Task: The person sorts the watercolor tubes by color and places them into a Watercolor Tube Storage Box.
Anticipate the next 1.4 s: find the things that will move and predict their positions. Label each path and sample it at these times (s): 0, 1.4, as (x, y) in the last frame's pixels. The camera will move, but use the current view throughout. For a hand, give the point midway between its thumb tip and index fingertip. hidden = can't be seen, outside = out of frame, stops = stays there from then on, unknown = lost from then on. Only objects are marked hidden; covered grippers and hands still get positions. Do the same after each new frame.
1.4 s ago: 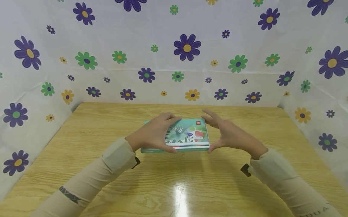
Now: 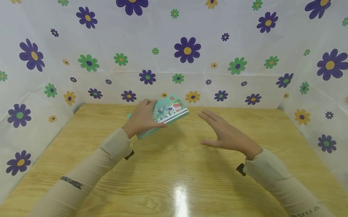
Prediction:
teal watercolor tube box: (160, 116) (177, 113)
left hand: (158, 113) (173, 112)

